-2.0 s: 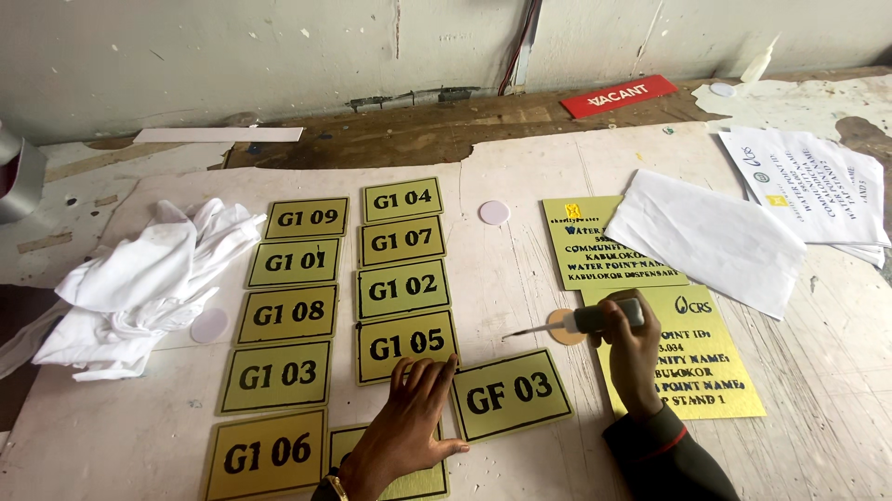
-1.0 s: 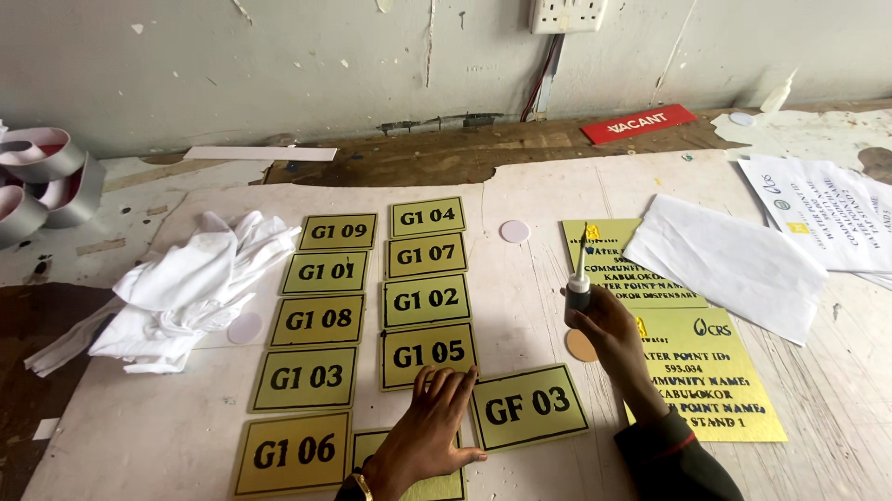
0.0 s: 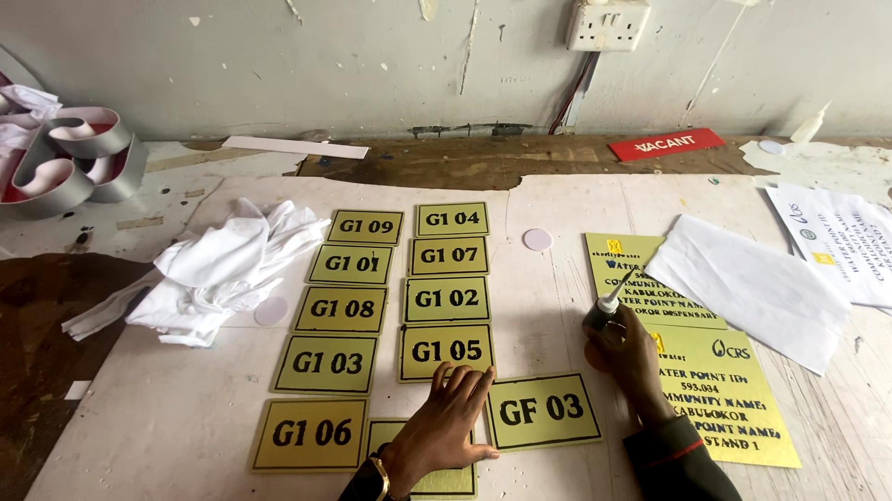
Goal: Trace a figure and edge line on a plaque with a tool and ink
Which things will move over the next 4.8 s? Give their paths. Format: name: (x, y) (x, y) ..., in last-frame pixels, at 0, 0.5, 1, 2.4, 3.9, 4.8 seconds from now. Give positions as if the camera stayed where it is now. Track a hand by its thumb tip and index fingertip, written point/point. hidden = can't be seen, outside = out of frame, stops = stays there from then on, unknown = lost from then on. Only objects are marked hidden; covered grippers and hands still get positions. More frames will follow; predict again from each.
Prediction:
gold GF 03 plaque: (542, 412) (542, 412) (544, 412) outside outside (259, 500)
gold GF 02 plaque: (421, 459) (421, 459) (418, 457) outside outside (217, 387)
left hand: (500, 462)/(493, 371) outside/(466, 388) outside/(428, 409) outside/(388, 498) outside/(200, 448) (204, 425)/(217, 345)
right hand: (586, 333)/(605, 309) (622, 369)/(638, 353) (571, 460)/(576, 365) outside/(513, 454) outside/(350, 473) outside/(337, 471)

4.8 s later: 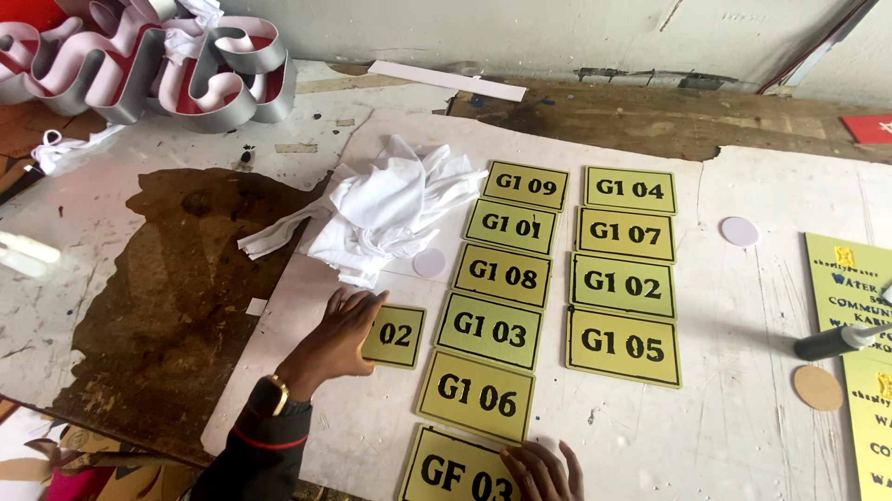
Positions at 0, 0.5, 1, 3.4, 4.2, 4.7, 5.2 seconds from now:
large gold Tap Stand 1 plaque: (874, 434) (874, 434) (874, 434) outside outside (749, 487) (643, 473)
left hand: (369, 367)/(386, 296) (379, 342)/(404, 291) (538, 455)/(559, 397) outside/(846, 491) outside unknown
right hand: (483, 500)/(503, 447) (482, 496)/(504, 451) outside outside unknown

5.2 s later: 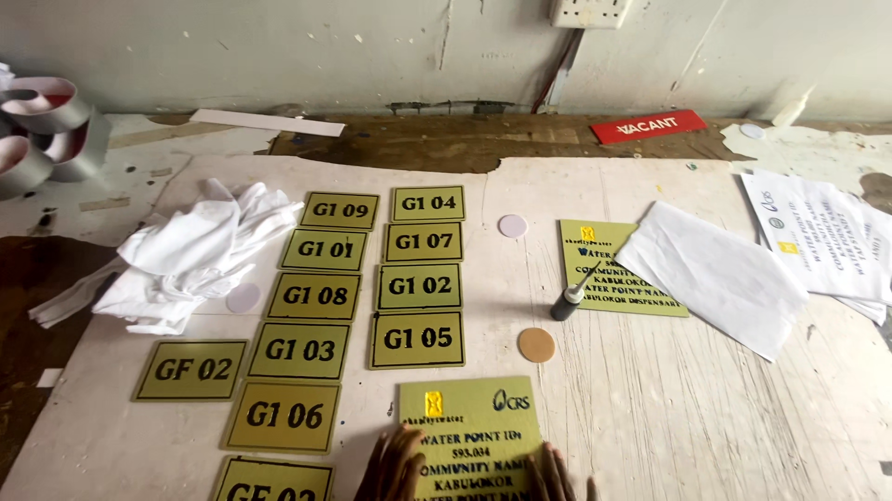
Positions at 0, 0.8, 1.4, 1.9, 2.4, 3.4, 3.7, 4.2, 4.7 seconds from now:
small ink bottle with long nozzle: (567, 302) (571, 304) (525, 244) (515, 249) stops
large gold Tap Stand 1 plaque: (471, 455) (445, 452) stops
large gold Kabulokor Dispensary plaque: (622, 267) (622, 267) (619, 265) (606, 281) (581, 310) (567, 353) (564, 358) stops
tan round disc: (537, 344) (537, 344) (537, 344) (547, 346) (515, 385) (441, 474) (436, 458) (440, 465) (474, 474)
left hand: (424, 471)/(422, 453) (590, 336)/(558, 280) (541, 249)/(522, 237) (560, 368)/(538, 325) (606, 463)/(595, 459) (450, 496)/(453, 452) (448, 481)/(445, 436) (459, 476)/(445, 429) (469, 438)/(467, 440)
right hand: (509, 487)/(528, 450) (592, 353)/(616, 291) (574, 320)/(588, 271) (570, 320)/(573, 284) (558, 363)/(554, 323) (533, 428)/(539, 380) (526, 434)/(534, 386) (499, 463)/(515, 412) (478, 484)/(483, 482)

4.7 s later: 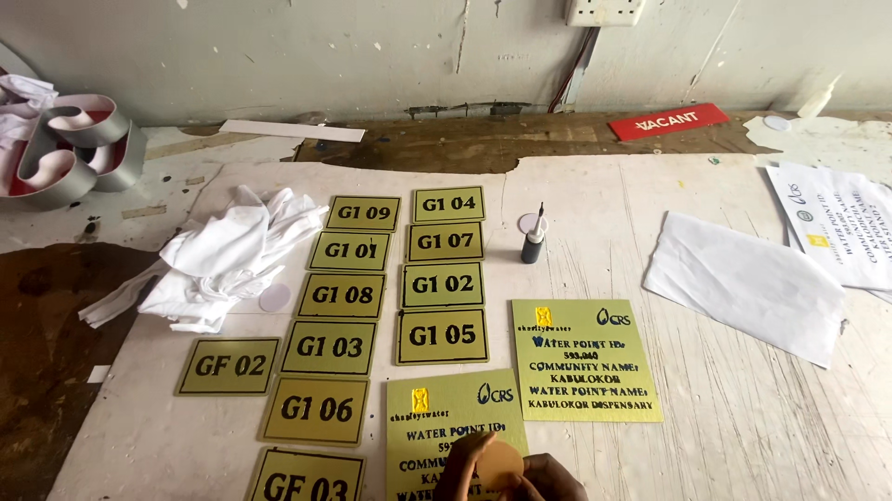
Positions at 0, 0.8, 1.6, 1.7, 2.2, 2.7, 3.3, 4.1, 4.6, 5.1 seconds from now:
tan round disc: (499, 466) (488, 450) (485, 436) stops
left hand: (492, 433)/(489, 435) (493, 473)/(483, 418) (501, 453)/(486, 407) (501, 449)/(485, 403) (505, 450)/(491, 401) (508, 447)/(495, 400) (508, 450)/(497, 398) stops
right hand: (504, 475)/(508, 474) (509, 465)/(499, 464) (506, 450)/(493, 454) (506, 445)/(494, 450) (510, 446)/(499, 449) (514, 443)/(500, 448) (515, 444)/(502, 448) (516, 451)/(508, 460) (513, 446)/(502, 458) (512, 448)/(503, 454)

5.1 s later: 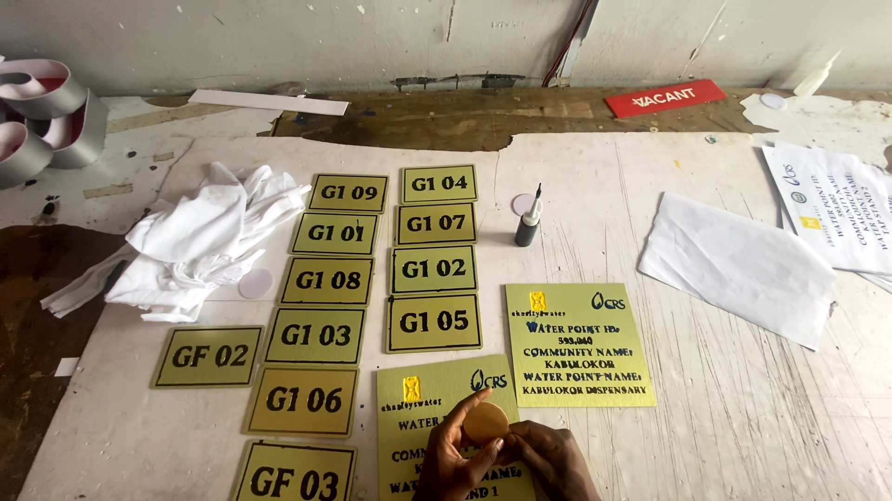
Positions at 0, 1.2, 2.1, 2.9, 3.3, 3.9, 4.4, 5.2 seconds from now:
tan round disc: (485, 424) (471, 426) (413, 416) (414, 421) (414, 419) (418, 420) (423, 412) (448, 377)
left hand: (499, 443)/(491, 388) (482, 442)/(474, 394) (422, 430)/(414, 394) (421, 429)/(415, 395) (420, 430)/(411, 397) (427, 435)/(416, 399) (436, 423)/(428, 393) (310, 301)/(292, 285)
right hand: (506, 436)/(497, 441) (498, 434)/(494, 441) (439, 422)/(439, 432) (445, 420)/(437, 436) (447, 417)/(439, 434) (450, 421)/(446, 437) (452, 420)/(448, 431) (465, 382)/(468, 400)

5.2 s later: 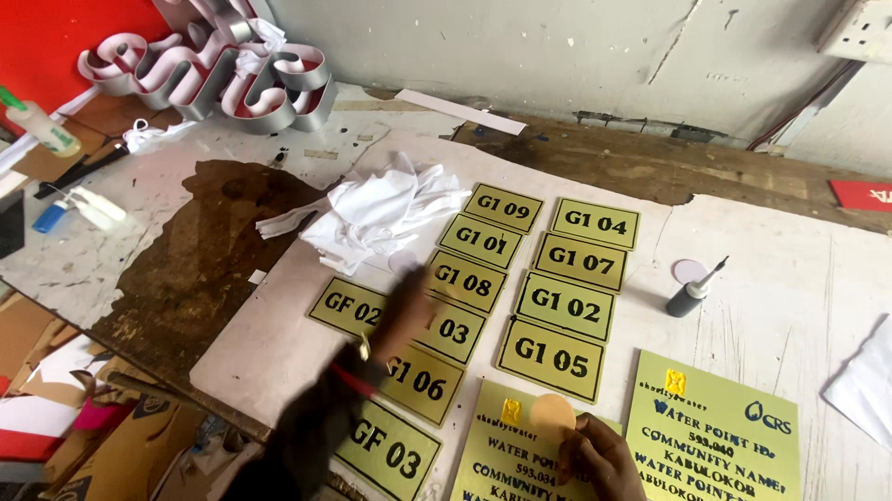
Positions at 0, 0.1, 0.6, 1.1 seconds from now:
crumpled white cloth: (381, 213) (381, 210) (390, 203) (387, 184)
left hand: (449, 293)/(437, 274) (408, 256)/(392, 233) (358, 174)/(364, 181) (387, 137)/(381, 120)
right hand: (569, 428)/(566, 448) (567, 428)/(561, 448) (553, 432)/(549, 445) (554, 439)/(548, 444)

